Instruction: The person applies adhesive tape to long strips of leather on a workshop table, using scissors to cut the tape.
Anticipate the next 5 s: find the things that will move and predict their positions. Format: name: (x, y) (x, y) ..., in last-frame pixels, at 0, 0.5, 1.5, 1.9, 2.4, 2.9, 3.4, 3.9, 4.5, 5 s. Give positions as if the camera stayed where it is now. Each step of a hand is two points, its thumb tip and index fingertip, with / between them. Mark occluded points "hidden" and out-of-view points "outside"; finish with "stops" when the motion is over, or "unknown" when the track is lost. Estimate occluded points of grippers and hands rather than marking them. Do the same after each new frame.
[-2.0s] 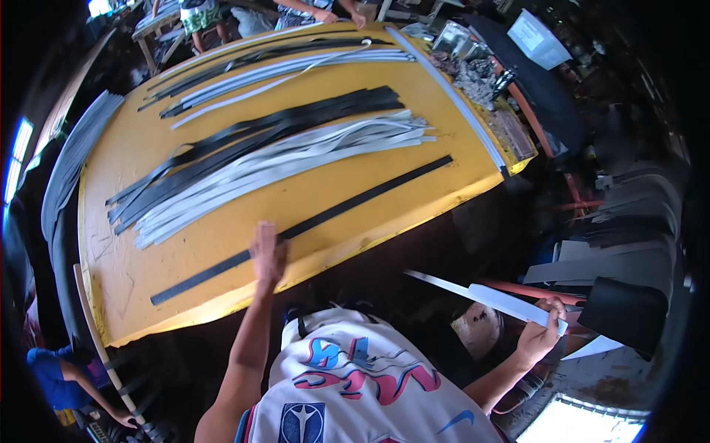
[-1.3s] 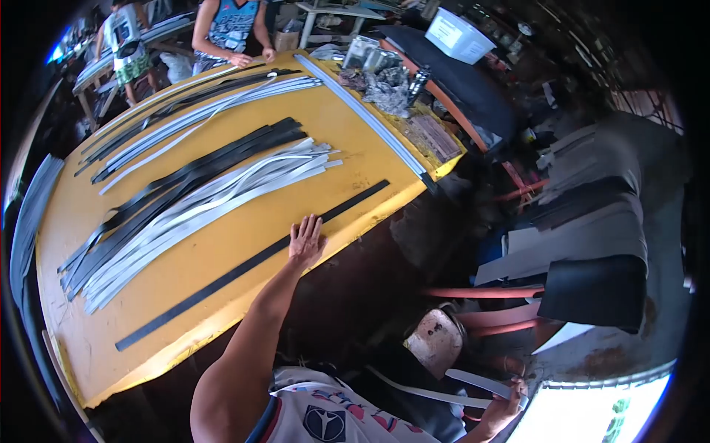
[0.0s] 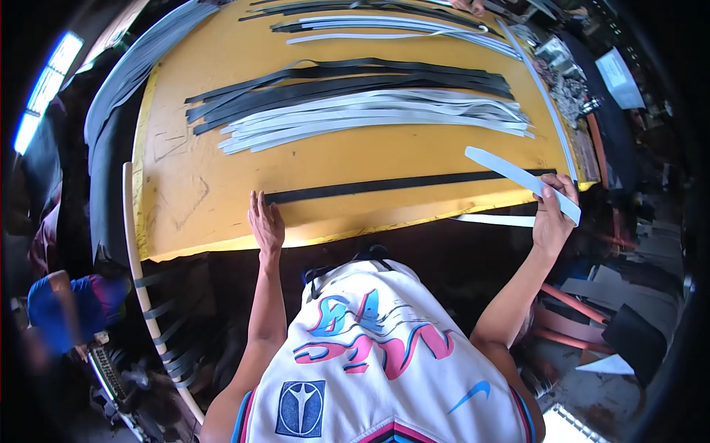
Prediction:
black leather strip: (413, 182) (413, 182) (415, 190) (420, 182) (411, 176) (412, 157) (406, 162) (411, 176) (427, 180) (436, 178)
white tapered strip: (560, 205) (421, 165) (381, 201) (371, 201) (359, 198) (621, 265) (601, 231) (557, 197) (563, 210) (613, 225)
left hand: (273, 205)/(261, 192) (245, 215)/(240, 202) (267, 208)/(264, 192) (262, 191)/(261, 185) (312, 181)/(306, 143) (290, 163)/(282, 169) (187, 161)/(170, 177) (281, 178)/(265, 185) (297, 179)/(283, 183) (347, 178)/(335, 181)
right hand: (547, 188)/(556, 173) (390, 165)/(387, 154) (331, 188)/(333, 186) (325, 197)/(322, 186) (282, 168)/(289, 153) (633, 190)/(622, 193) (604, 183)/(598, 188) (553, 164)/(552, 169) (568, 188)/(561, 193) (632, 226)/(621, 207)

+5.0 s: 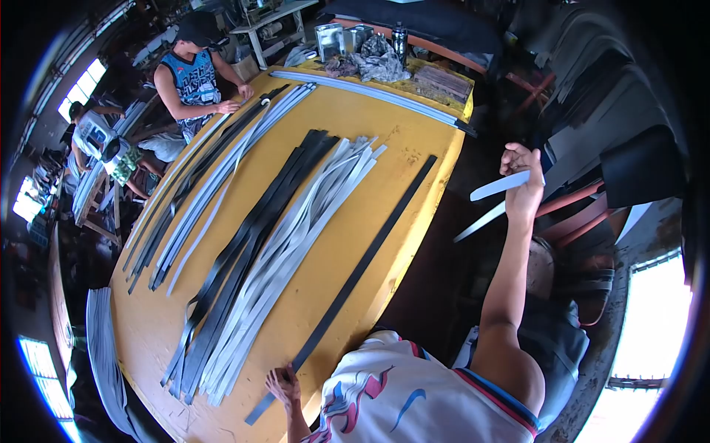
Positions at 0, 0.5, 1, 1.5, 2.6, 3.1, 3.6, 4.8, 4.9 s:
black leather strip: (349, 285) (343, 297) (326, 326) (329, 320) (319, 337) stops
white tapered strip: (517, 181) (535, 318) (447, 406) outside (294, 397) (292, 392) (291, 392) (295, 396) (295, 397)
left hand: (290, 365)/(285, 374) (296, 385)/(281, 380) (290, 409)/(272, 398) (293, 404)/(272, 394) (262, 425)/(254, 422) (255, 429)/(241, 423) stops
right hand: (539, 150)/(508, 147) (550, 317)/(507, 259) (516, 432)/(554, 394) outside (260, 412)/(261, 408) (265, 409)/(268, 404) stops

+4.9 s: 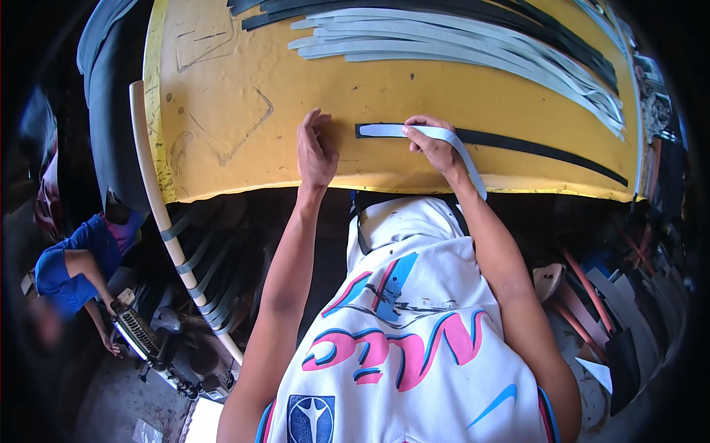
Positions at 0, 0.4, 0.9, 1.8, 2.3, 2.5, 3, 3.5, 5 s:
left hand: (318, 136)/(318, 111) (324, 135)/(330, 115) (332, 132)/(339, 116) (352, 138)/(350, 118) (361, 136)/(361, 125) (360, 136)/(361, 126) (361, 138)/(362, 126) (360, 138)/(363, 126) (347, 145)/(351, 120)

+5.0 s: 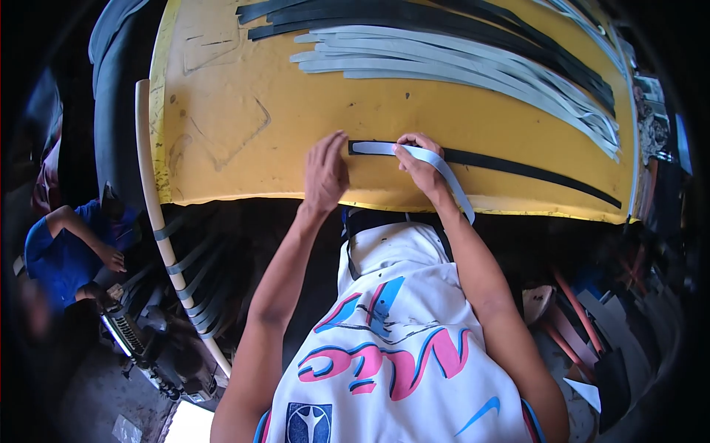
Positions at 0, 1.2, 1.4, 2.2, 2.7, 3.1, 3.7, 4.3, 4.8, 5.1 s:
white tapered strip: (455, 185) (486, 174) (503, 169) (508, 177) (509, 177) (508, 175) (507, 174) stops
left hand: (339, 160)/(344, 136) (392, 181)/(376, 145) (392, 183)/(376, 146) (381, 158)/(383, 142) (382, 156)/(384, 142) (385, 159)/(394, 144) (409, 159)/(413, 145) stops
right hand: (396, 148)/(399, 146) (506, 172)/(503, 160) (544, 172)/(543, 154) (528, 186)/(537, 169) (525, 183)/(533, 166) (523, 182)/(530, 164) (523, 180)/(530, 165) (520, 177)/(525, 171) stops

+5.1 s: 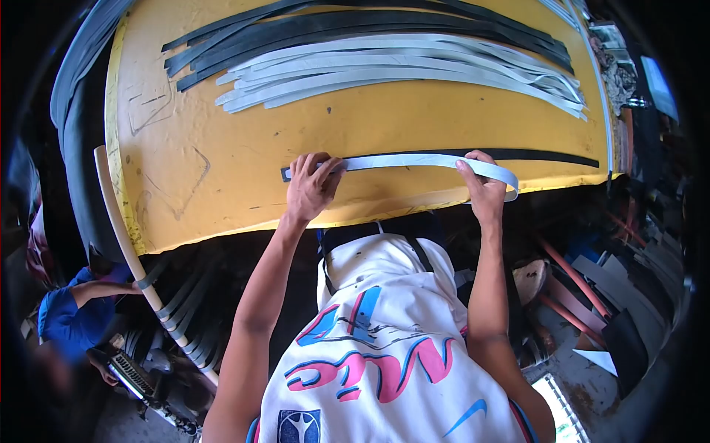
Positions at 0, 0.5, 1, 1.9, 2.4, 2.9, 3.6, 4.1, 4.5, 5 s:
left hand: (340, 173)/(340, 160) (341, 172)/(342, 157) (365, 168)/(365, 153) stops
right hand: (460, 165)/(465, 158) (458, 164)/(463, 156) (459, 163)/(462, 157) (452, 158)/(457, 152) (452, 156)/(456, 152) stops

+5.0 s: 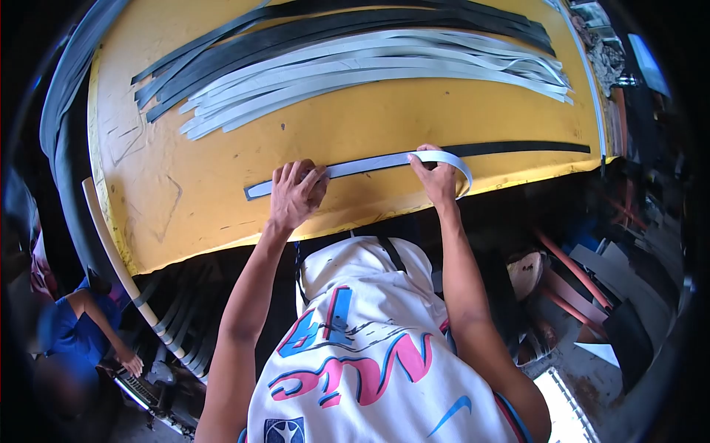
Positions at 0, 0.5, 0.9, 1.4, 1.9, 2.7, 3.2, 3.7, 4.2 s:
white tapered strip: (410, 158) (410, 158) (408, 157) (432, 155) (449, 157) (466, 154) stops
left hand: (323, 182)/(323, 168) (388, 190)/(372, 153) (300, 207)/(268, 180) (409, 193)/(386, 154) (411, 192)/(389, 153) (410, 161)/(408, 141) (424, 166)/(418, 151) (421, 163)/(421, 151) (422, 162)/(424, 152)
right hand: (410, 157)/(418, 154) (410, 157)/(418, 152) (410, 156)/(418, 152) (410, 156)/(419, 149) (479, 154)/(468, 143) (513, 162)/(512, 152) (509, 155)/(510, 148) (501, 152)/(503, 147) (498, 151)/(499, 147)

